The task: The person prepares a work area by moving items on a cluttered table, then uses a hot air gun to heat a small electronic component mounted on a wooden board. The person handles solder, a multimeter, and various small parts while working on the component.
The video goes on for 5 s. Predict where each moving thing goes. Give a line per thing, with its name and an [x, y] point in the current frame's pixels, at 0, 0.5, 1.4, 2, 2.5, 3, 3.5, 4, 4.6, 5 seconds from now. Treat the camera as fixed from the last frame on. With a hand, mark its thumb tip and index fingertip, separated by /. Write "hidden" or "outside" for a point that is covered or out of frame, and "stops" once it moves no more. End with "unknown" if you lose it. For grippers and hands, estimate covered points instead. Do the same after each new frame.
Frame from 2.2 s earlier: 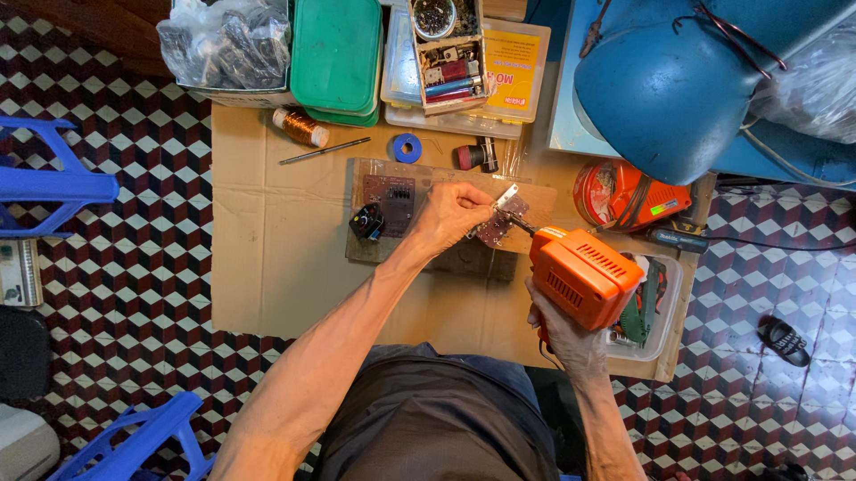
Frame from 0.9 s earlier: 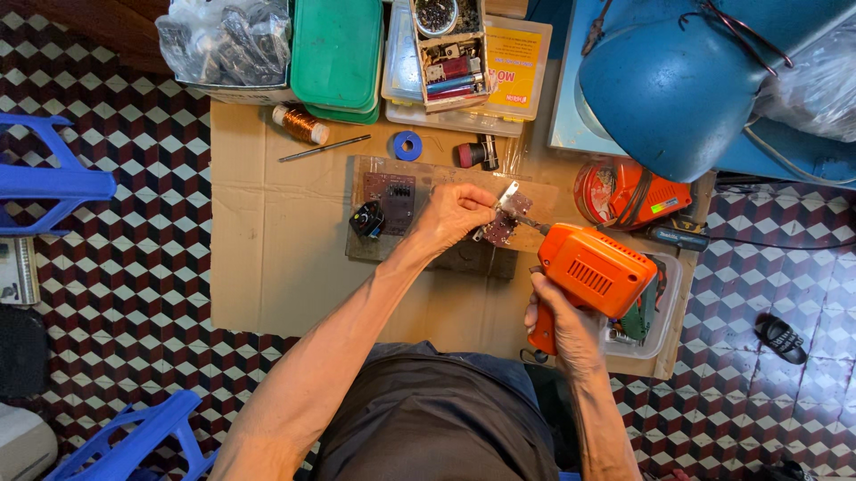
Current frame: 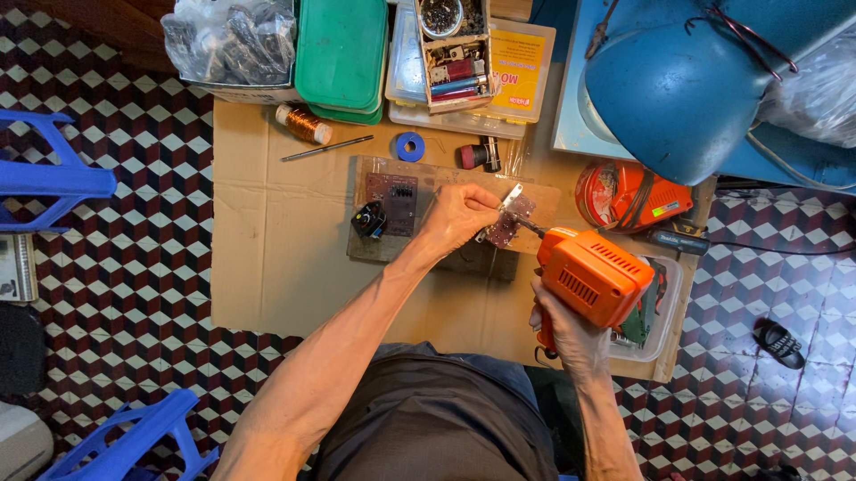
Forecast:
orange soldering gun: [591, 277] [591, 281] [575, 291] [575, 299] [581, 291] [581, 293] [574, 293] [580, 293] [584, 290] [588, 282]
right hand: [538, 287]/[542, 280] [538, 290]/[551, 278] [547, 297]/[544, 272] [551, 311]/[548, 294] [541, 300]/[547, 279] [543, 300]/[551, 275] [552, 312]/[552, 291] [546, 309]/[551, 286] [537, 300]/[562, 277] [535, 287]/[545, 295]

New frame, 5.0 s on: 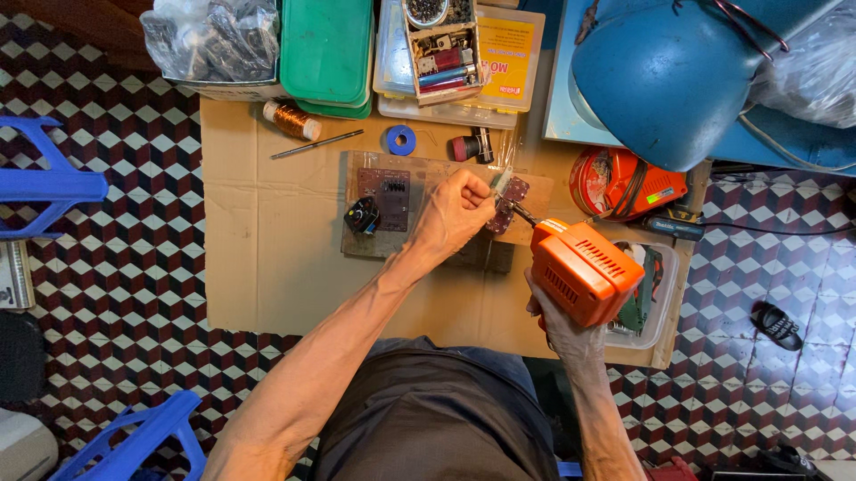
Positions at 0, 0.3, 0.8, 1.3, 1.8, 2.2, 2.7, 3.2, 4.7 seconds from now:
orange soldering gun: [583, 271] [576, 269] [572, 289] [569, 292] [567, 293] [568, 294] [584, 289] [582, 288] [593, 283]
left hand: [494, 202]/[485, 197] [485, 203]/[479, 199] [478, 204]/[477, 201] [478, 206]/[477, 200] [477, 206]/[477, 202] [479, 208]/[478, 201] [483, 204]/[481, 203] [482, 204]/[479, 199] [494, 207]/[490, 201]
right hand: [530, 278]/[540, 285] [523, 277]/[529, 279] [519, 296]/[525, 282] [515, 298]/[522, 288] [516, 312]/[516, 287] [525, 322]/[512, 294] [527, 294]/[533, 284] [524, 292]/[526, 288] [536, 283]/[535, 278]

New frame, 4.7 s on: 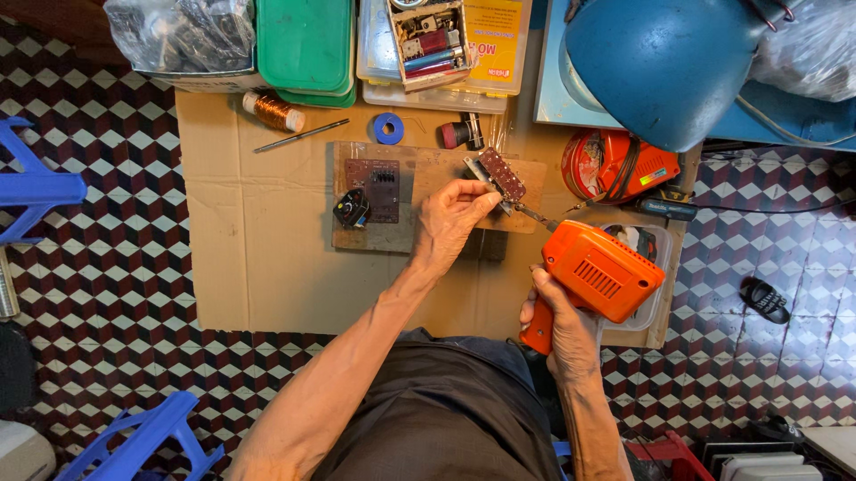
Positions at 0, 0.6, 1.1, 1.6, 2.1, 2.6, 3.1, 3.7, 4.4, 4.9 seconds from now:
left hand: [492, 198]/[489, 191] [499, 199]/[490, 196] [491, 208]/[487, 200] [514, 211]/[510, 200] [512, 220]/[501, 200] [513, 225]/[473, 153] [515, 214]/[479, 139] [514, 219]/[478, 138] [496, 214]/[489, 138] [491, 215]/[489, 141]
right hand: [539, 275]/[537, 269] [541, 272]/[539, 269] [548, 269]/[543, 267] [546, 269]/[543, 269] [548, 269]/[545, 270] [547, 270]/[541, 267] [550, 269]/[547, 267] [545, 276]/[554, 262] [529, 275]/[534, 278] [525, 274]/[529, 272]

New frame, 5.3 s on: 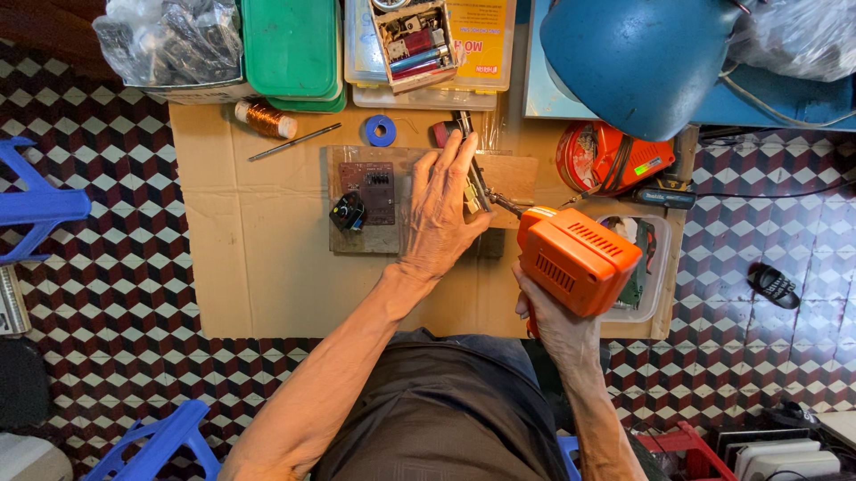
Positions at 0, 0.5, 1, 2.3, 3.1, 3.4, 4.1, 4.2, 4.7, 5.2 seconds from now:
orange soldering gun: [576, 261] [575, 260] [580, 259] [581, 261] [579, 265] [567, 262] [550, 266] stops
left hand: [487, 214]/[473, 137] [485, 211]/[475, 132] [488, 219]/[474, 141] [489, 220]/[475, 141] [486, 223]/[452, 142] [489, 224]/[454, 142] [490, 210]/[461, 124] [492, 208]/[464, 123] [495, 202]/[460, 127] [495, 204]/[459, 129]
right hand: [521, 271]/[524, 268] [528, 273]/[537, 264] [523, 266]/[528, 266] [525, 271]/[527, 273] [527, 277]/[528, 278] [517, 274]/[524, 270] [508, 276]/[518, 258] [508, 277]/[519, 260] [512, 263]/[524, 241] [516, 263]/[527, 245]

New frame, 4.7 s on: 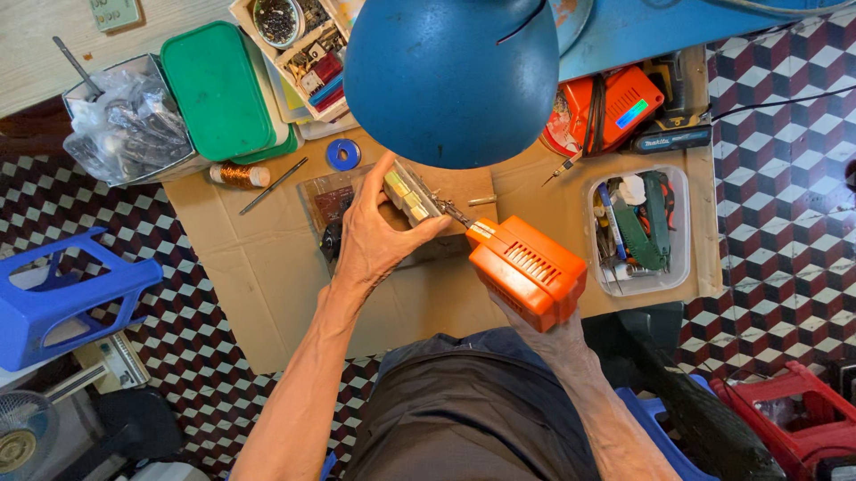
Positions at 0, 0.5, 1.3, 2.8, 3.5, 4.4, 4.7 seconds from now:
orange soldering gun: [526, 271] [527, 272] [532, 262] [555, 257] [541, 281] [521, 256] [519, 255]
small circuit board with metal switch assembly: [412, 195] [413, 194] [409, 200] [348, 222] [261, 252] stops
left hand: [445, 221]/[392, 150] [445, 223]/[391, 152] [439, 210]/[379, 167] [379, 245]/[313, 197] [227, 259]/[256, 260] [420, 207]/[414, 203] [420, 211]/[414, 210]
right hand: [487, 275]/[487, 254] [490, 274]/[490, 258] [477, 273]/[484, 268] [498, 275]/[500, 259] [484, 297]/[487, 281] [467, 273]/[479, 266] [467, 273]/[480, 262]

